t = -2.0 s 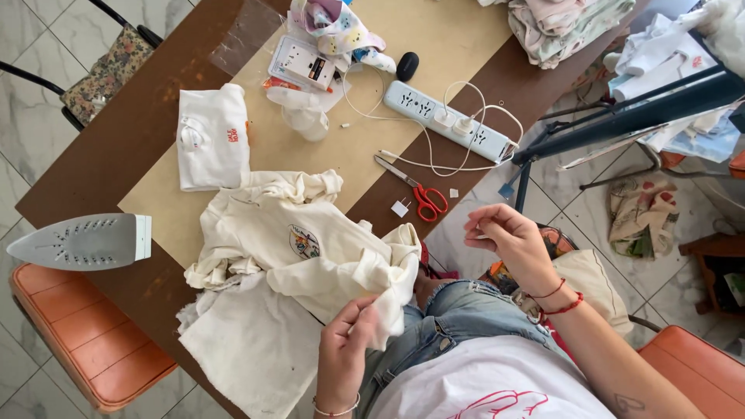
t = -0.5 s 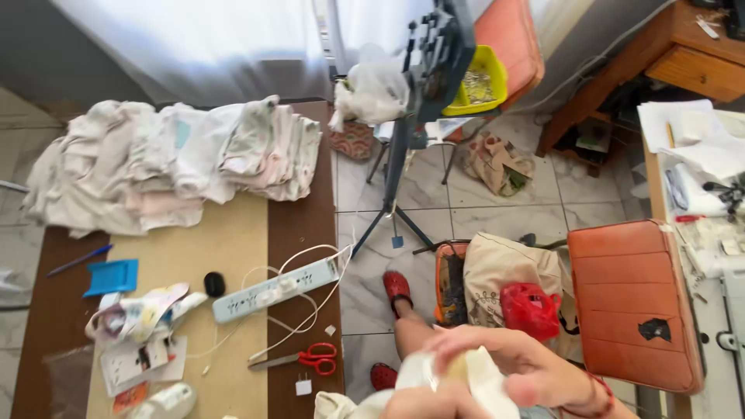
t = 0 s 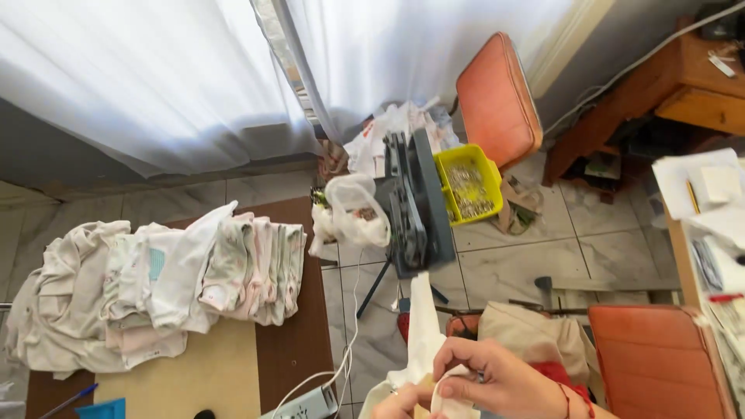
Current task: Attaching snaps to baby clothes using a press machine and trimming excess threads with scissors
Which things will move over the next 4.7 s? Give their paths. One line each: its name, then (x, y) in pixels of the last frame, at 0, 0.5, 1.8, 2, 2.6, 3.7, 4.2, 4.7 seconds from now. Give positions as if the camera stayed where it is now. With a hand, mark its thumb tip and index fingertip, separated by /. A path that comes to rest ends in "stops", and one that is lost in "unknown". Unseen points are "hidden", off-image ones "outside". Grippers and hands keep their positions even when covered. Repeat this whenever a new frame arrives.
cream baby bodysuit: (425, 372) (413, 305) (399, 311) (403, 310) (395, 306) (384, 307) (401, 300) (375, 274)
right hand: (439, 381)/(436, 377) (440, 313)/(444, 315) (467, 193)/(471, 194) (467, 198)/(469, 199) (428, 267)/(437, 266) (421, 272)/(413, 269) (429, 276)/(420, 266) (417, 261)/(411, 257)

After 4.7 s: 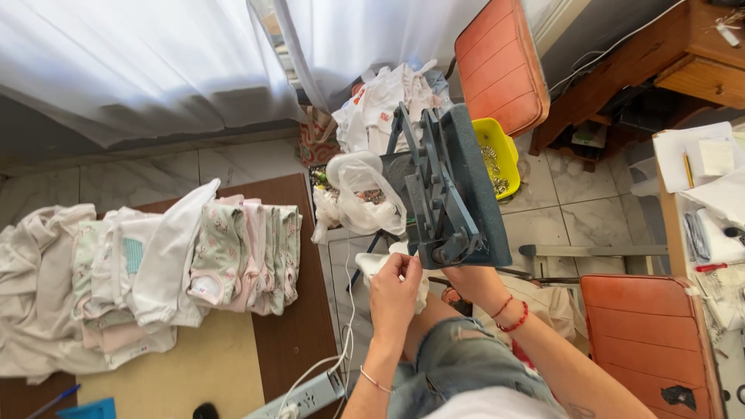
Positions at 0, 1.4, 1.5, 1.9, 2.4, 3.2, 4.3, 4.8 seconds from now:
cream baby bodysuit: (393, 270) (394, 292) (397, 298) (456, 311) (429, 309) (431, 312) (433, 310) (427, 309)
left hand: (414, 260)/(418, 269) (407, 292)/(427, 305) (410, 299)/(426, 319) (451, 326)/(439, 336) (437, 349)/(459, 321) (431, 343)/(453, 316) (433, 339)/(453, 315) (435, 331)/(450, 313)
right hand: (438, 254)/(431, 250) (442, 295)/(436, 292) (446, 297)/(442, 302) (478, 269)/(470, 272) (452, 191)/(454, 192) (436, 276)/(439, 253) (490, 180)/(492, 177) (430, 264)/(435, 249)

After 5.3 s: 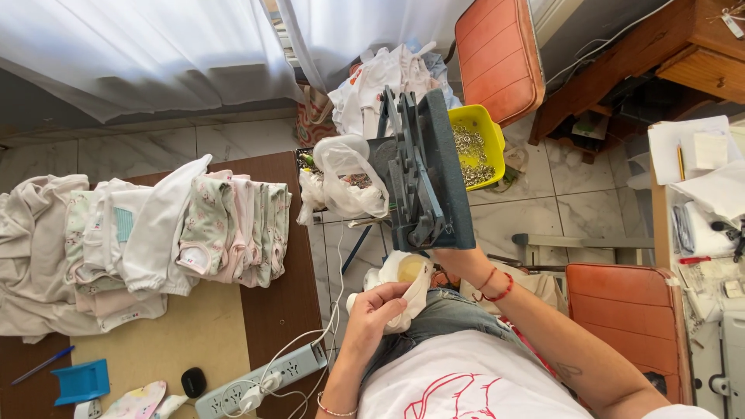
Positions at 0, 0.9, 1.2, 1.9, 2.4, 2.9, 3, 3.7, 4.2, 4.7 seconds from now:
cream baby bodysuit: (398, 285) (393, 267) (387, 263) (383, 260) (374, 249) (398, 283) (407, 290) (389, 281) (398, 287) (398, 286)
left hand: (404, 303)/(418, 288) (394, 245)/(397, 252) (398, 246)/(398, 253) (396, 246)/(397, 254) (388, 254)/(378, 253) (379, 274)/(386, 273) (390, 281)/(394, 280) (384, 285)/(376, 304) (397, 293)/(395, 301) (402, 286)/(384, 307)
right hand: (413, 246)/(400, 248) (425, 256)/(413, 244) (424, 252)/(415, 239) (421, 243)/(419, 231) (422, 258)/(421, 252) (446, 265)/(432, 269) (458, 181)/(449, 178) (434, 162)/(439, 169) (411, 255)/(411, 236) (475, 171)/(471, 169)

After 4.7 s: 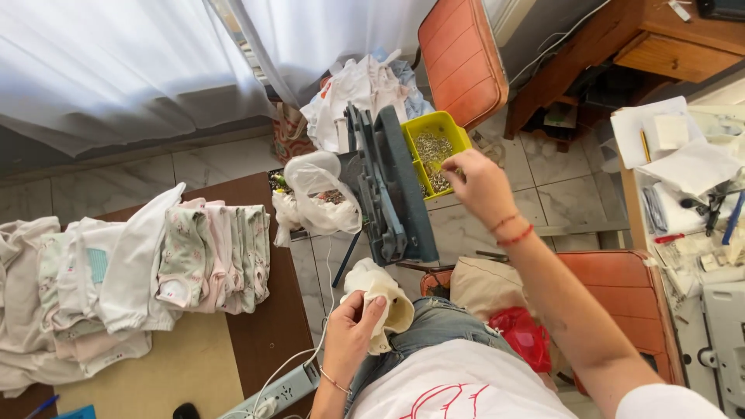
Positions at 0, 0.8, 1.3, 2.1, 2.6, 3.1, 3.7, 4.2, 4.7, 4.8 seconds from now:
cream baby bodysuit: (378, 299) (372, 295) (382, 300) (391, 289) (384, 288) (375, 277) (364, 276) (385, 341) (375, 330) (375, 325)
left hand: (382, 299)/(366, 322) (360, 286)/(356, 305) (367, 284)/(370, 295) (376, 264)/(378, 267) (371, 255)/(370, 259) (369, 256)/(369, 260) (369, 268)/(374, 270) (354, 309)/(354, 314) (326, 309)/(351, 293) (328, 310)/(364, 284)
right hand: (444, 177)/(440, 175) (433, 185)/(430, 177) (409, 248)/(403, 245) (396, 257)/(391, 256) (383, 249)/(380, 249) (388, 251)/(385, 247) (391, 273)/(391, 262) (402, 356)/(392, 354) outside outside/(367, 415)

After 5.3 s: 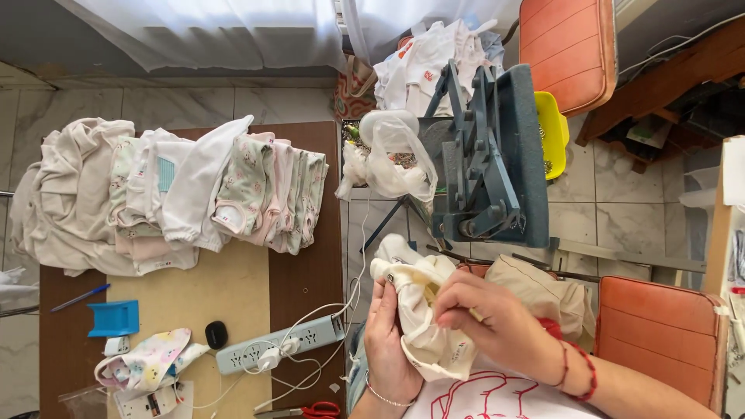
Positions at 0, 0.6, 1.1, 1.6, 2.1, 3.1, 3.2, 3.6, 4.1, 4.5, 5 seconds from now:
cream baby bodysuit: (423, 312) (422, 311) (402, 317) (379, 329) (326, 357) (313, 335) stops
colorful patterned baby bibs: (145, 361) (145, 361) (145, 361) (145, 361) (145, 361) (140, 369) (115, 387) (155, 368) stops
stack of folded green floral and pink baby clothes: (270, 192) (270, 192) (270, 192) (270, 192) (270, 192) (238, 192) (232, 193) (235, 196) (279, 218) (263, 213) (266, 218)
bunch of white and floral baby clothes with teal patch: (177, 186) (177, 186) (177, 186) (177, 186) (177, 186) (177, 186) (177, 186) (177, 186) (176, 182) (196, 184) (196, 188)
left hand: (388, 287)/(388, 271) (371, 291)/(386, 273) (347, 311)/(382, 290) (310, 344)/(348, 318) (212, 406)/(219, 387) (109, 381)/(105, 379) (69, 413)/(57, 410) (148, 311)/(125, 288) (181, 199)/(85, 189) (194, 200)/(152, 195) (177, 217)/(150, 206)
right hand: (438, 315)/(441, 319) (476, 321)/(461, 317) (434, 311)/(430, 319) (338, 400)/(321, 407) (263, 313)/(267, 320) (214, 194)/(281, 173) (210, 197)/(276, 176) (214, 194)/(277, 170) (279, 220)/(306, 193) (263, 214)/(294, 185) (269, 219)/(295, 189)

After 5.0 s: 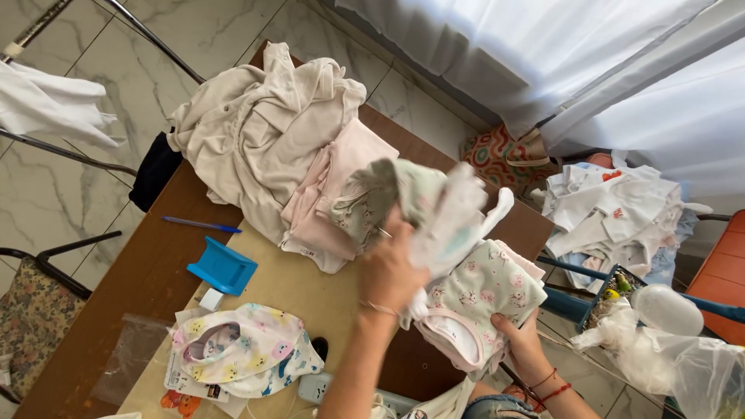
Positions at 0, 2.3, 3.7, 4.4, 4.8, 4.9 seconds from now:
cream baby bodysuit: (433, 405) (433, 405) (433, 405) (433, 405) (394, 414) (392, 413)
stack of folded green floral and pink baby clothes: (480, 303) (485, 308) (450, 416) stops
crumpled beige garment: (265, 130) (216, 103) (248, 357) stops
left hand: (423, 262)/(408, 235) (141, 191)/(83, 154) outside outside outside outside
right hand: (496, 316)/(519, 290) (501, 322)/(534, 300) outside outside outside outside

